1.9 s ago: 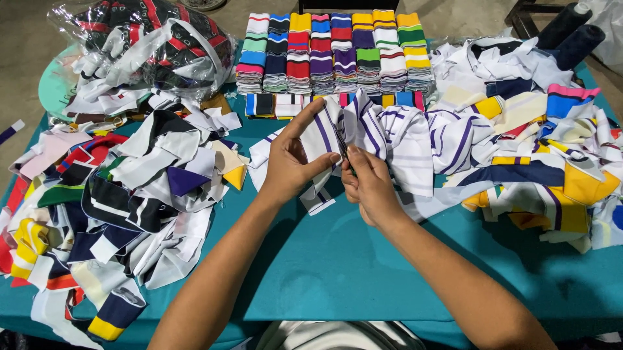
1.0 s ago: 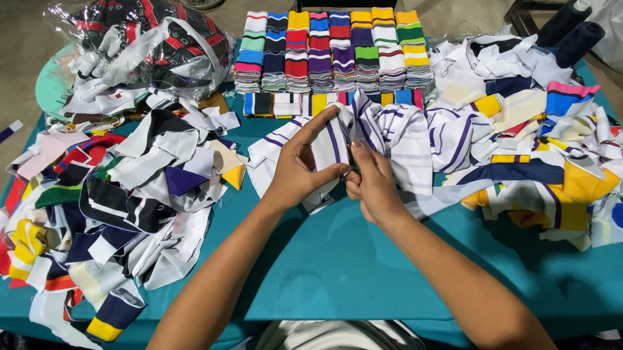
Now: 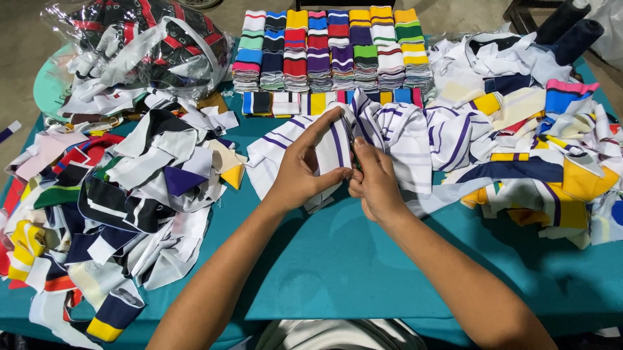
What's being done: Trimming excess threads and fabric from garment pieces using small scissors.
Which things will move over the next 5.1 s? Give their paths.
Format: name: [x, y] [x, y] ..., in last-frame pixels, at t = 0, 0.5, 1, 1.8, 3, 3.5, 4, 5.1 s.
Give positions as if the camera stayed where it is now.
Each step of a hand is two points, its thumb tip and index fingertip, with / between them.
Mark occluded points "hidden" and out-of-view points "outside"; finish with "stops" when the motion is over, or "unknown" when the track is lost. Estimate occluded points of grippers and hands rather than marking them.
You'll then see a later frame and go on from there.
white fabric with purple stripes: [375, 139] [375, 138] [374, 138] [375, 137] [360, 140] [357, 148] [358, 159] [359, 159]
small thread snips: [353, 156] [352, 153] [354, 152] [353, 154] [400, 131] [397, 149] [407, 145] [403, 145]
left hand: [348, 167]/[335, 105] [347, 167]/[333, 105] [348, 170]/[335, 104] [350, 173]/[335, 102] [320, 131]/[319, 113] [302, 151]/[291, 151] [305, 152]/[298, 170] [294, 139]/[294, 150]
right hand: [357, 137]/[350, 160] [355, 134]/[349, 159] [358, 134]/[349, 158] [358, 135]/[350, 159] [377, 122]/[391, 133] [383, 160]/[385, 156] [396, 157]/[402, 140] [395, 152]/[398, 143]

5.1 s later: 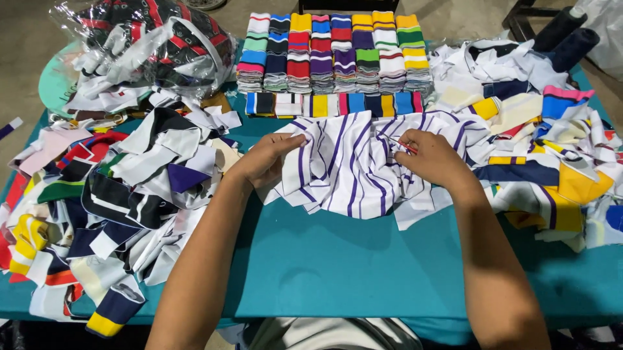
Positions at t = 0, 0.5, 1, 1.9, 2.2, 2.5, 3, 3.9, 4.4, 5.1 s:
white fabric with purple stripes: [362, 160] [363, 154] [362, 157] [344, 155] [375, 136] [351, 156] [352, 157] [347, 150] [351, 153] [356, 155]
small thread snips: [405, 147] [460, 97] [411, 136] [363, 142] [357, 143] [378, 136] [380, 148] [364, 149] [373, 142] [386, 133]
left hand: [298, 140]/[298, 150] [300, 130]/[300, 124] [311, 145]/[303, 155] [329, 179]/[339, 140] [336, 160]/[326, 167] [327, 145]/[332, 145] [329, 132]/[326, 148] [307, 114]/[332, 136] [325, 151]/[291, 132] [311, 136]/[318, 101]
right hand: [397, 153]/[401, 145] [444, 118]/[447, 109] [386, 146]/[404, 116] [342, 162]/[351, 132] [343, 159]/[342, 151] [360, 136]/[360, 147] [403, 147]/[377, 171] [342, 165]/[358, 170] [360, 151]/[358, 144] [356, 141]/[365, 137]

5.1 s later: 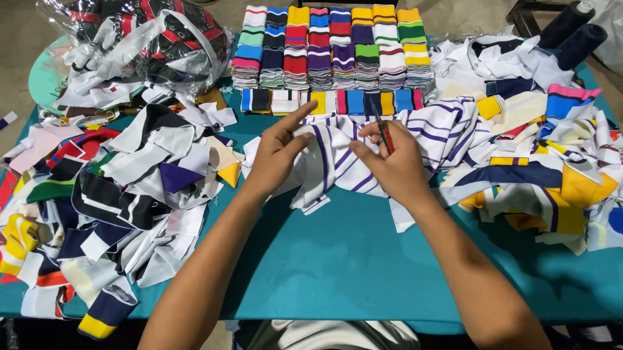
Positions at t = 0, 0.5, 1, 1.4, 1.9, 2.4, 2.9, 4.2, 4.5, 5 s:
white fabric with purple stripes: [352, 156] [377, 146] [379, 146] [380, 146] [383, 146] [379, 146] [378, 146] [383, 145] stops
small thread snips: [384, 133] [341, 170] [346, 166] [346, 166] [347, 164] [347, 164] [350, 165] [355, 168] stops
left hand: [306, 136]/[314, 99] [316, 156]/[319, 105] [324, 153]/[318, 100] [336, 158]/[329, 103] [340, 163]/[333, 100] [339, 164]/[333, 100] [339, 169]/[335, 104] [341, 178]/[340, 108] [344, 184]/[342, 108] [345, 188]/[341, 103]
right hand: [353, 141]/[363, 137] [343, 153]/[335, 186] [351, 147]/[338, 178] [349, 148]/[340, 177] [350, 146]/[342, 175] [347, 147]/[345, 177] [349, 144]/[345, 174] [351, 139]/[347, 174] [356, 135]/[350, 172] [357, 139]/[351, 173]

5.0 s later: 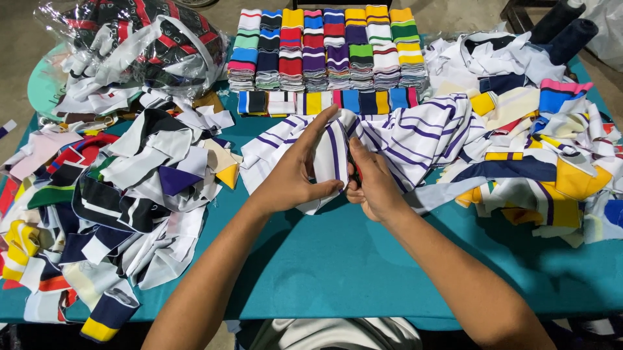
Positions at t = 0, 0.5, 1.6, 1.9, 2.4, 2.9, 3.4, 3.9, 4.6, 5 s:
white fabric with purple stripes: [380, 142] [351, 145] [358, 155] [368, 142] [361, 151] [345, 153] [353, 114] [349, 136] [350, 152] [374, 133]
small thread snips: [354, 165] [370, 148] [399, 137] [446, 84] [395, 125] [362, 136] [349, 147] [367, 122] [364, 126] [335, 135]
left hand: [342, 185]/[335, 101] [331, 173]/[319, 98] [311, 159]/[302, 165] [311, 125]/[293, 125] [312, 129]/[298, 144] [289, 76]/[296, 90] [303, 108]/[318, 117] [312, 125]/[313, 115] [313, 134]/[313, 124] [316, 130]/[310, 120]
right hand: [352, 137]/[347, 171] [369, 128]/[365, 160] [388, 146]/[386, 137] [434, 83]/[441, 69] [385, 124]/[385, 121] [352, 146]/[353, 119] [331, 156]/[338, 126] [363, 128]/[361, 109] [349, 122]/[361, 122] [343, 131]/[331, 157]

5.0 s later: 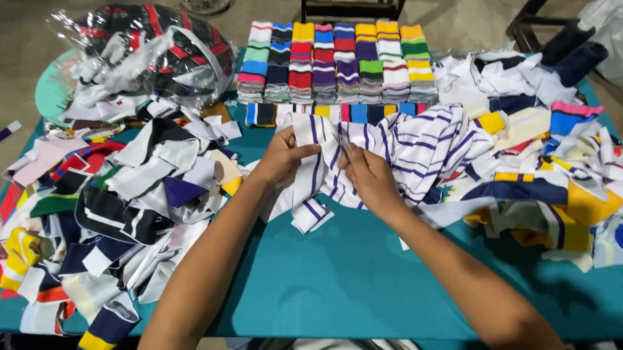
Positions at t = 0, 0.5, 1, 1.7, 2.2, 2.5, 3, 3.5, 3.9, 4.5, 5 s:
small thread snips: [345, 149] [342, 155] [339, 168] [345, 161] [347, 156] stops
left hand: [326, 144]/[320, 134] [316, 142]/[318, 123] [314, 122]/[317, 138] [329, 160]/[327, 144] [336, 163]/[334, 144] [335, 162]/[335, 142] [339, 168]/[345, 136] [336, 166]/[340, 134] [335, 165]/[338, 138] [334, 167]/[339, 128] [335, 170]/[339, 126]
right hand: [353, 146]/[339, 171] [352, 150]/[341, 176] [348, 158]/[335, 188] [352, 149]/[337, 178] [355, 147]/[342, 175] stops

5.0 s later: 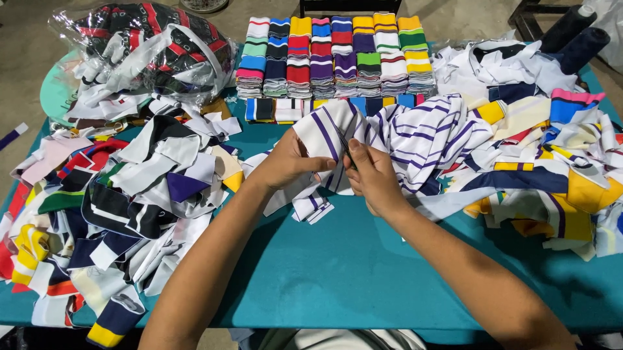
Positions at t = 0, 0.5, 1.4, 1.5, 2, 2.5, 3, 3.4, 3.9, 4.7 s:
white fabric with purple stripes: [384, 142] [383, 142] [383, 142] [384, 142] [384, 142] [384, 143] [385, 144] [349, 160] [368, 160] [365, 159]
small thread snips: [346, 147] [350, 150] [349, 150] [350, 150] [348, 150] [350, 151] [349, 159] [361, 142] [422, 118] [388, 131]
left hand: [333, 164]/[337, 120] [340, 170]/[342, 118] [342, 178]/[342, 122] [342, 178]/[340, 123] [340, 181]/[339, 125] [342, 185]/[344, 130] [340, 180]/[342, 133] [307, 129]/[307, 130] [304, 103]/[312, 120] [302, 136]/[307, 136]
right hand: [352, 138]/[345, 166] [354, 138]/[348, 167] [354, 140]/[348, 167] [354, 139]/[348, 167] [353, 141]/[347, 169] [355, 141]/[349, 169] [352, 143]/[342, 170] [350, 148]/[366, 129] [406, 111]/[394, 121] [382, 130]/[382, 135]

